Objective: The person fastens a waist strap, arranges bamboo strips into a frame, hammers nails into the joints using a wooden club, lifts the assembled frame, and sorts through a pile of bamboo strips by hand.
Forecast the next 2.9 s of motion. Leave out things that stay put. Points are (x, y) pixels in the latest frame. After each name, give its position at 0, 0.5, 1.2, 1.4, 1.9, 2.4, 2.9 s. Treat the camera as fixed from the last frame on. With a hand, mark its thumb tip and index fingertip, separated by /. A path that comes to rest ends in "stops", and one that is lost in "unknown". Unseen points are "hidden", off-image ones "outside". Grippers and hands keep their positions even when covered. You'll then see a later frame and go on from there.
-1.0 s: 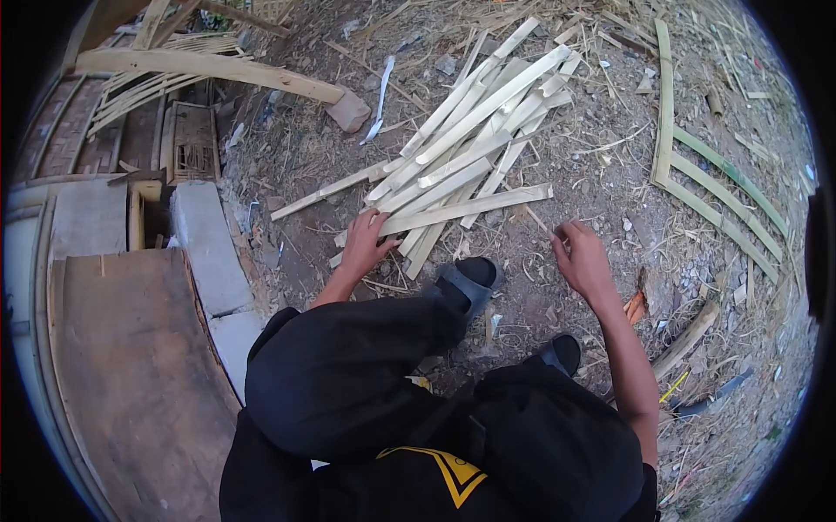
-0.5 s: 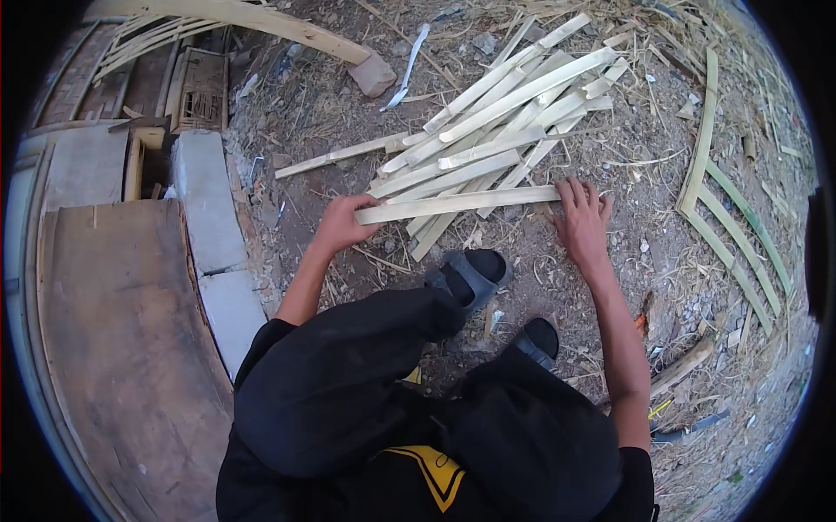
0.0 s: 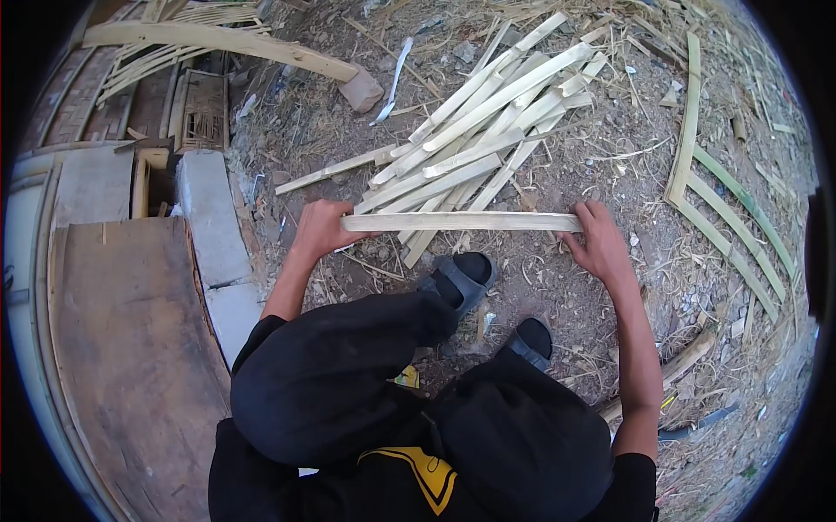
flat pale bamboo strip: (462, 221) (453, 233) (398, 243) stops
pale bamboo strip with a knobby node: (441, 167) (441, 167) (447, 174) (443, 172) (207, 196) (151, 261) (230, 161)
left hand: (371, 230)/(349, 218) (356, 244)/(354, 230) (388, 218)/(379, 203) (390, 218)/(380, 201) (260, 225)/(253, 225) (212, 265)/(210, 269) (276, 209)/(274, 209)
right hand: (568, 232)/(575, 212) (553, 238)/(547, 210) (537, 250)/(539, 234) (537, 245)/(539, 232) (488, 234)/(487, 225) (522, 227)/(523, 221) (569, 282)/(574, 278)

